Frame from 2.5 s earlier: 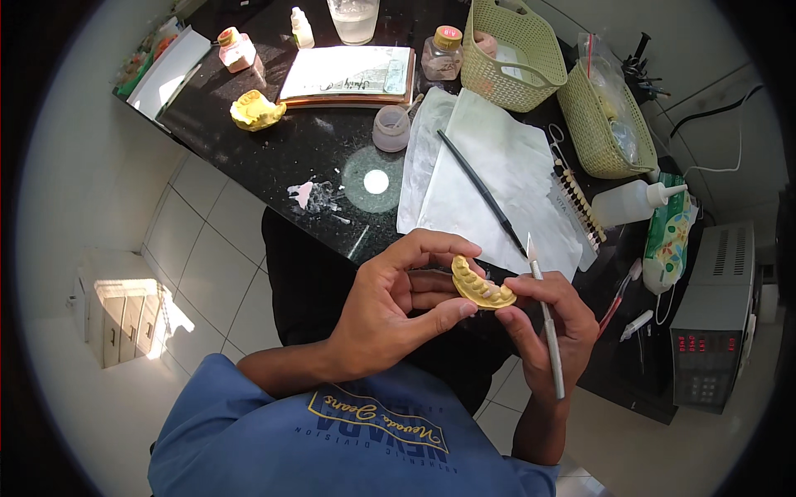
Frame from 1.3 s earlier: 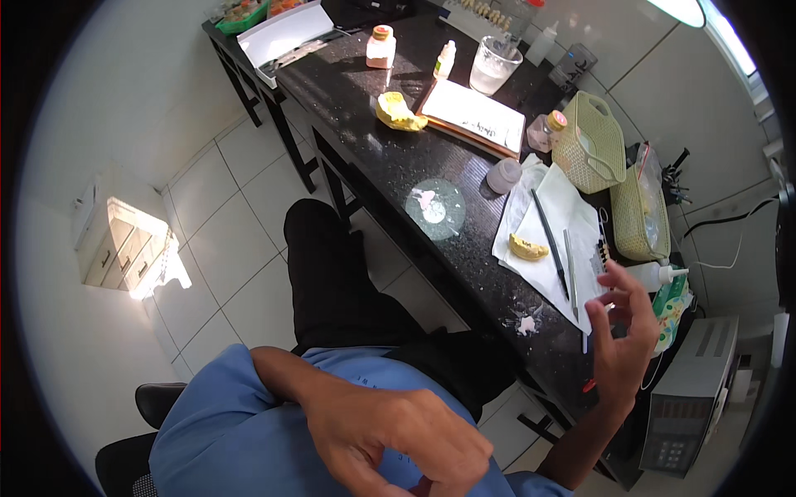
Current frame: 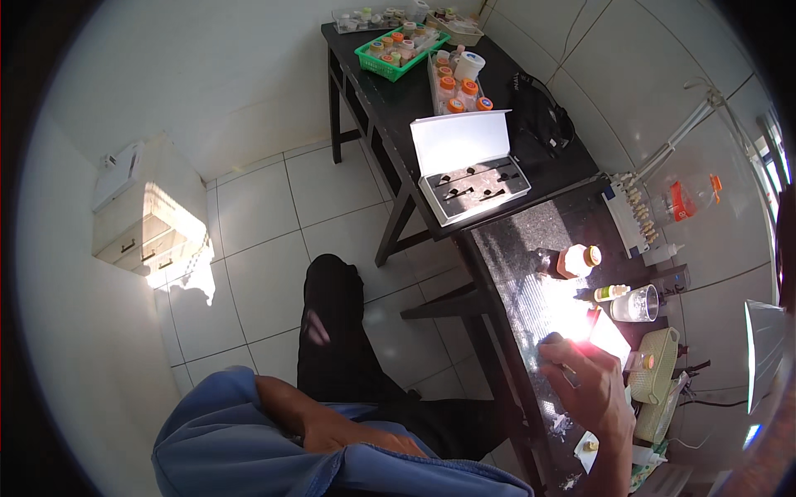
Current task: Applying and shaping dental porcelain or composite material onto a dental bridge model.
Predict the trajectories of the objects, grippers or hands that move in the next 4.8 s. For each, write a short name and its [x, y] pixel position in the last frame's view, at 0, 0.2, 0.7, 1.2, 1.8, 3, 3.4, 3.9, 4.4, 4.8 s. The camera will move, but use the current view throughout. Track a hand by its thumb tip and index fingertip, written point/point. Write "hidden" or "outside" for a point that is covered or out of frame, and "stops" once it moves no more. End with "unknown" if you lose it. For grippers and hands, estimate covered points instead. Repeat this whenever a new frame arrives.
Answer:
white powder bottle with gold flip cap and blue sticker: [376, 53] [376, 53] [376, 53] [376, 53] [376, 53] [375, 49] [381, 58] [379, 48] [386, 39] [424, 250]
left hand: [345, 478]/outside outside unknown
right hand: [545, 370]/[548, 349] [515, 366]/[514, 344] [428, 444]/[427, 430] [431, 426]/[435, 416] [366, 297]/[369, 291] [420, 360]/[436, 355] [420, 361]/[433, 358] [426, 349]/[436, 349] [415, 341]/[423, 336] [406, 270]/[463, 254]

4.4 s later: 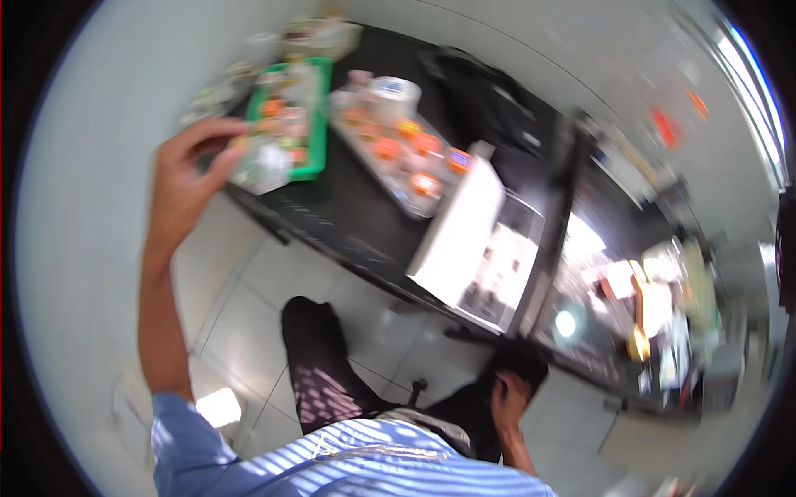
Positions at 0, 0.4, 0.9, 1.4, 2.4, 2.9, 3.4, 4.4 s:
white powder bottle with gold flip cap and blue sticker: [259, 162] [575, 432] [657, 412] [650, 448] [670, 391] [671, 381] stops
lilac plastic spatula: hidden hidden [684, 387] [684, 387] [681, 383] [664, 404] [658, 403] [661, 417]
left hand: [240, 152]/[245, 135] [540, 397]/[557, 379] [639, 420]/[649, 383] [637, 444]/[635, 422] [654, 400]/[666, 380] [650, 396]/[664, 380] [634, 408]/[648, 404] [645, 421]/[657, 416]
right hand: [497, 384]/[499, 375] [519, 431]/[553, 390] [636, 424]/[653, 388] [630, 448]/[648, 422] [683, 395]/[685, 388] [669, 409]/[673, 399] [663, 408]/[667, 394] [662, 421]/[667, 407]

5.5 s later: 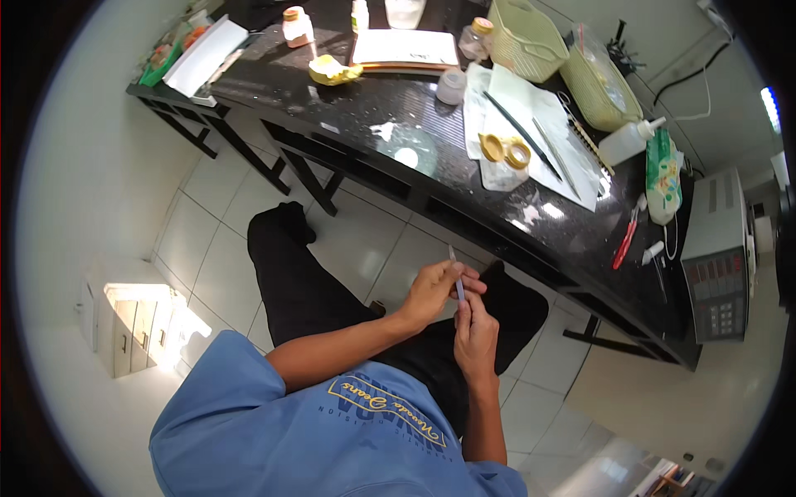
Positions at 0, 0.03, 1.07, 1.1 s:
lilac plastic spatula: [458, 278] [457, 279] [450, 334] [445, 332]
pink powder bottle with gold cap: [297, 26] [297, 26] [286, 26] [274, 27]
left hand: [461, 263]/[474, 275] [453, 259]/[467, 272] [300, 39]/[288, 20] [297, 36]/[284, 18]
right hand: [464, 301]/[460, 298] [462, 303]/[457, 300] [432, 332]/[440, 330] [427, 330]/[435, 324]

